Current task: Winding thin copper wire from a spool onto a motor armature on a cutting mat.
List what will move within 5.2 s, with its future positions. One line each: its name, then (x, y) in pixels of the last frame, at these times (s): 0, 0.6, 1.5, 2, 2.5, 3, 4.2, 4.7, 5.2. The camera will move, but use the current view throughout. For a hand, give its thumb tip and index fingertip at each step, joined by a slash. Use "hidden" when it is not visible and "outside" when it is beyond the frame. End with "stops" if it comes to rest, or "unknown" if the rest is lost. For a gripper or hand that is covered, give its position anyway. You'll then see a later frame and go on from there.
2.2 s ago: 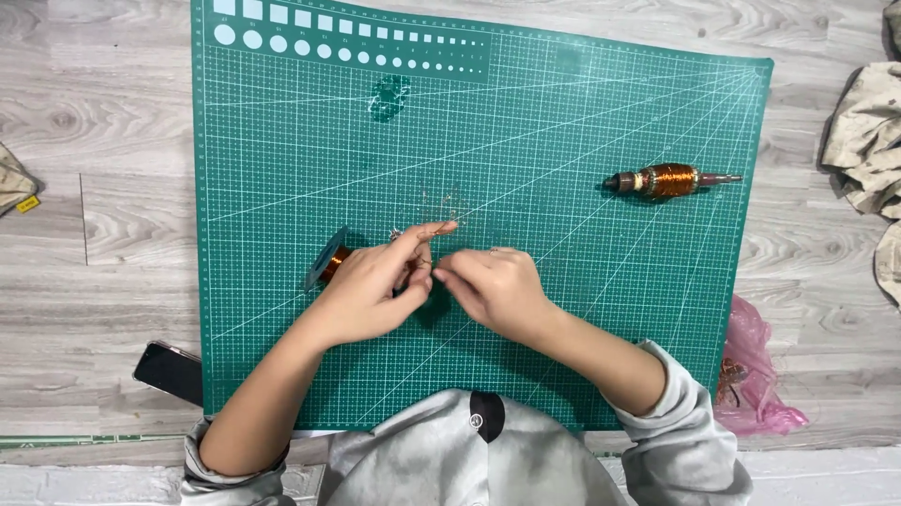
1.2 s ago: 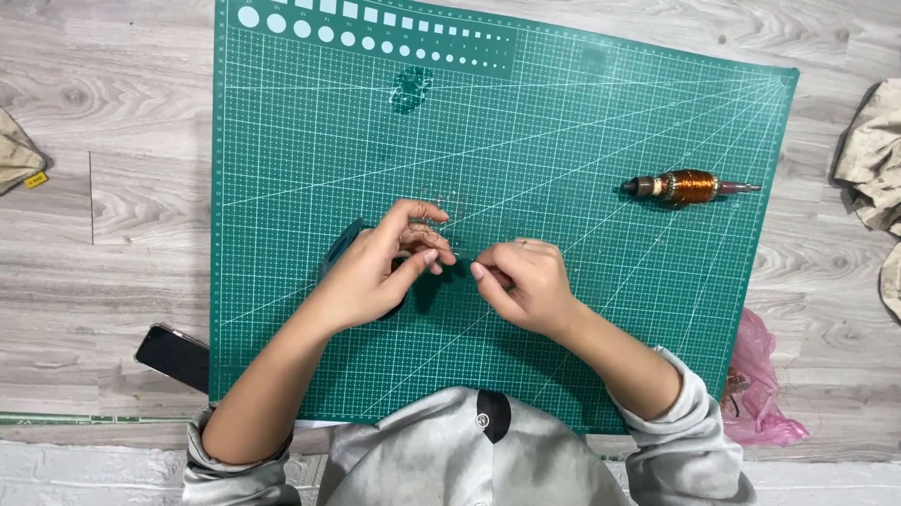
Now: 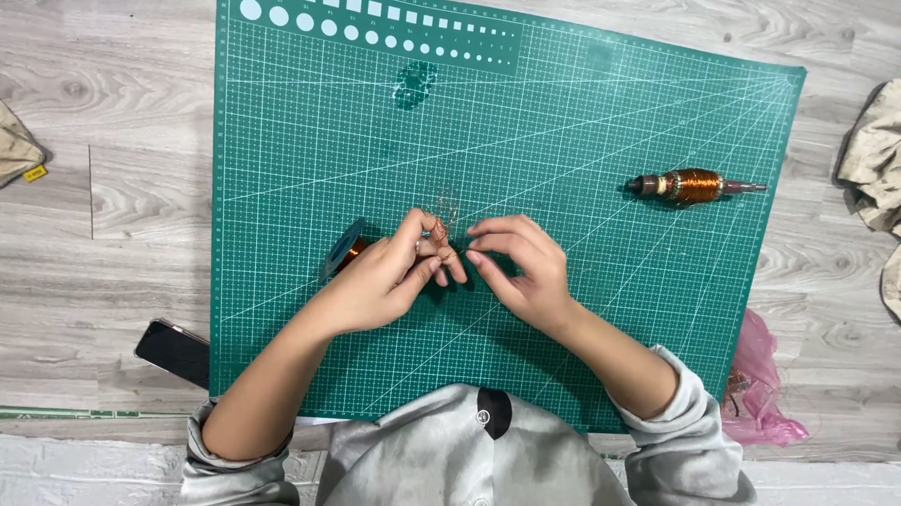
copper-wound motor armature: (694, 186) (694, 186) (694, 186) (694, 186) (694, 186) (694, 186) (666, 206) (719, 227) (727, 196)
loose tangle of thin copper wire: (445, 219) (445, 223) (475, 209) (494, 202) (516, 199) (413, 135) stops
left hand: (433, 255)/(443, 241) (439, 260)/(443, 246) (446, 262)/(446, 244) (444, 260)/(450, 252) (450, 260)/(454, 243) (457, 246)/(447, 209) (599, 257)/(592, 187) (588, 249)/(583, 238) (606, 381)/(586, 370)
right hand: (470, 248)/(467, 246) (462, 253)/(457, 251) (477, 238)/(471, 244) (496, 226)/(488, 238) (511, 223)/(501, 230) (510, 246)/(503, 214) (676, 240)/(717, 184) (679, 244)/(737, 196) (700, 210)/(746, 177)

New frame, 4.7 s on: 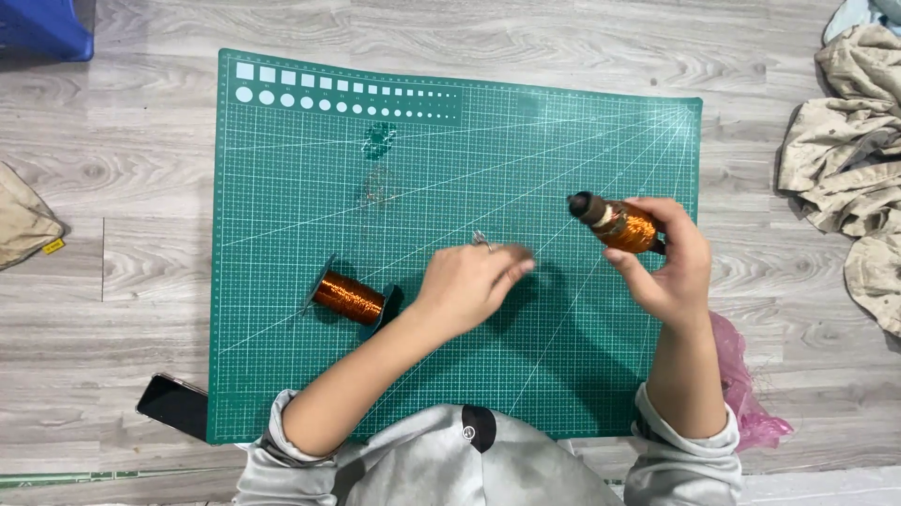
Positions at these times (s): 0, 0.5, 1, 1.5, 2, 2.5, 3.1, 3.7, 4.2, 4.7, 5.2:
copper-wound motor armature: (626, 228) (638, 206) (597, 218) (598, 245) (623, 235) (617, 234) (565, 237) (574, 231) (563, 241) (564, 285) (532, 290)
loose tangle of thin copper wire: (374, 188) (374, 188) (374, 188) (374, 188) (374, 188) (374, 188) (374, 188) (393, 205) (395, 215) (391, 212) (356, 185)
left hand: (527, 260)/(526, 255) (563, 378)/(543, 369) (586, 279)/(608, 315) (474, 10)/(499, 36) (627, 261)/(647, 269) (587, 260)/(563, 228) (635, 238)/(648, 224) (584, 272)/(603, 267) (514, 278)/(530, 278) (506, 270)/(513, 285) (513, 262)/(510, 273)
right hand: (603, 248)/(634, 201) (621, 221)/(649, 189) (583, 218)/(612, 205) (572, 241)/(614, 230) (595, 238)/(629, 212) (589, 244)/(629, 212) (592, 246)/(589, 234) (552, 244)/(584, 210) (545, 258)/(556, 219) (577, 295)/(539, 271) (527, 307)/(519, 241)

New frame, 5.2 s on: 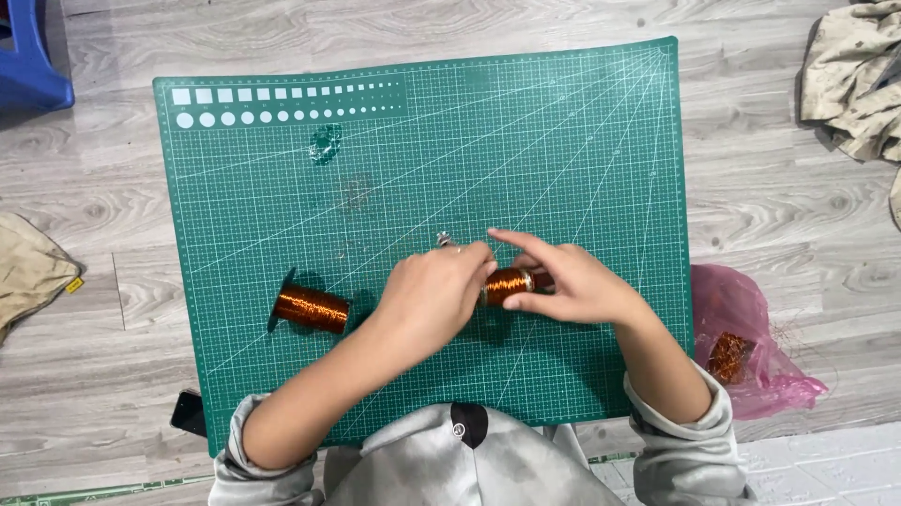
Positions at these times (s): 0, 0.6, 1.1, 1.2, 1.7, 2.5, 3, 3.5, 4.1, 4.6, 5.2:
copper-wound motor armature: (507, 287) (531, 233) (528, 278) (526, 295) (513, 322) (513, 272) (518, 299) (499, 301) (518, 287) (501, 327) (522, 264)
loose tangle of thin copper wire: (355, 193) (361, 195) (351, 195) (346, 195) (338, 192) (338, 194) (354, 203) (331, 200) (362, 208) (357, 206) (366, 216)
left hand: (477, 262)/(479, 273) (480, 287)/(493, 301) (480, 278)/(493, 287) (488, 273)/(491, 288) (479, 306)/(476, 311) (484, 319)/(492, 319) (473, 293)/(479, 287) (459, 303)/(464, 322) (474, 292)/(490, 300) (477, 309)/(473, 323) (494, 298)/(502, 315)
right hand: (507, 305)/(493, 235) (530, 253)/(547, 205) (540, 288)/(542, 254) (536, 309)/(535, 273) (519, 339)/(520, 303) (505, 295)/(518, 248) (519, 313)/(505, 276) (503, 314)/(515, 280) (534, 291)/(546, 272) (509, 340)/(519, 313) (537, 269)/(556, 263)

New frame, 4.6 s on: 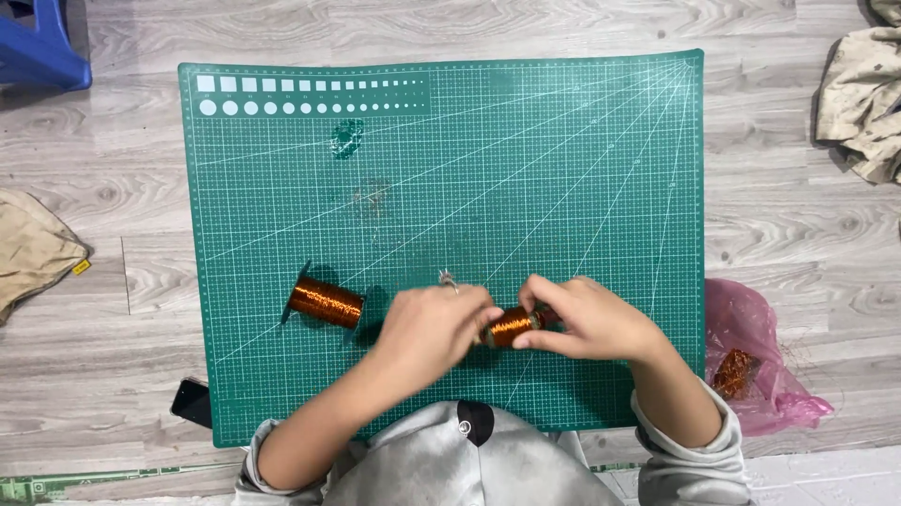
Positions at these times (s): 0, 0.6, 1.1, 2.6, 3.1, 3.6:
copper-wound motor armature: (511, 327) (535, 265) (509, 330) (757, 209) (833, 185) (866, 186)
left hand: (490, 308)/(484, 321) (505, 298)/(512, 315) (489, 279)/(493, 290) (458, 274)/(464, 245) (437, 289)/(442, 245) (440, 316)/(433, 238)
right hand: (519, 340)/(529, 314) (549, 271)/(568, 266) (517, 335)/(533, 318) (787, 211)/(750, 190) (878, 204)/(818, 173) outside/(861, 172)

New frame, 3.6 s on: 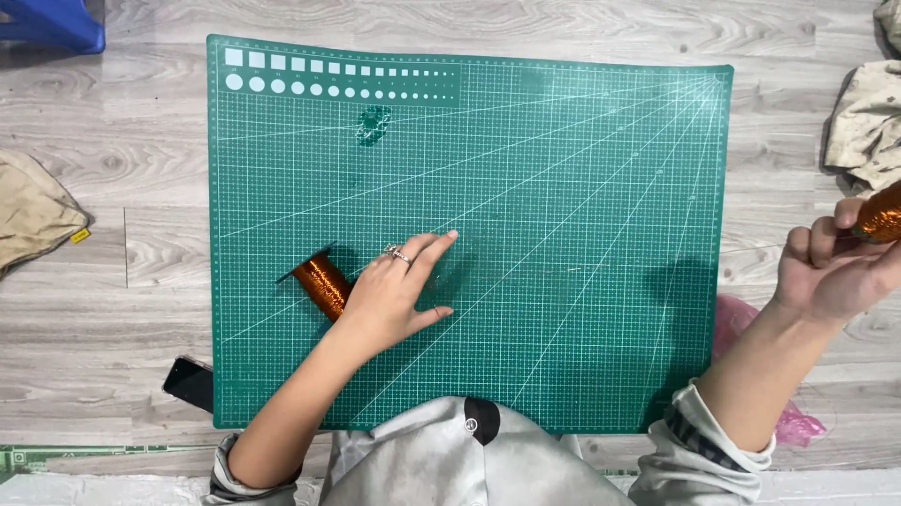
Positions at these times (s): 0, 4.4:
spool of copper wire: (324, 285) (252, 230)
left hand: (447, 310)/(448, 231) (338, 197)/(333, 212)

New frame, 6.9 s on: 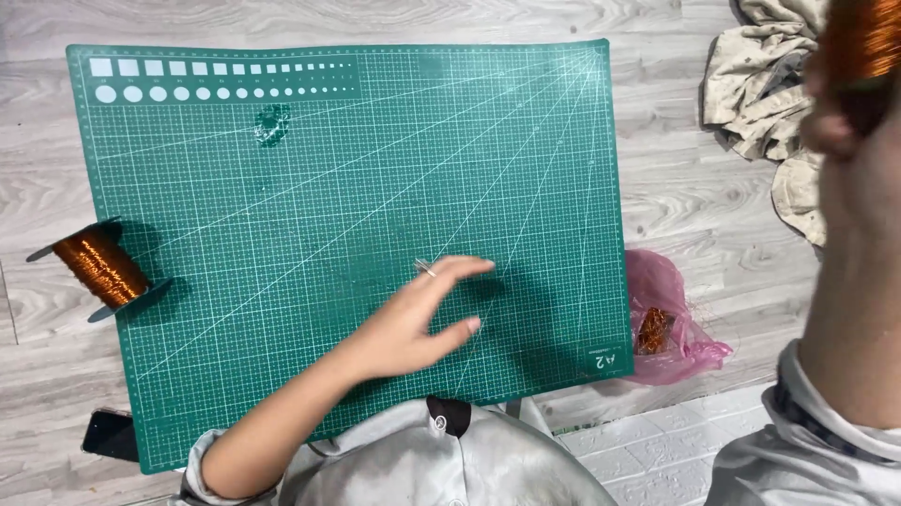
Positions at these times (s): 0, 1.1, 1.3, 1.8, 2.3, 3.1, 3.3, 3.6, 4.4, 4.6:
copper-wound motor armature: (862, 42) (500, 146) (500, 153) (424, 198) stops
spool of copper wire: (101, 268) (101, 268) (101, 268) (101, 268) (101, 268) (101, 268) (101, 268) (101, 268) (132, 290) (140, 276)
left hand: (473, 321)/(491, 268) (339, 338)/(344, 295) (328, 337)/(329, 292) (469, 413)/(472, 380) (493, 428)/(500, 408) (387, 338)/(410, 328) (314, 333)/(338, 309) (165, 331)/(152, 308) (128, 300)/(63, 283) (139, 303)/(72, 282)
right hand: outside/(852, 14) (507, 157)/(534, 147) (508, 163)/(537, 146) (408, 343)/(375, 305) (429, 432)/(391, 416) (618, 296)/(604, 323) (613, 244)/(598, 249) (629, 237)/(633, 213) outside outside

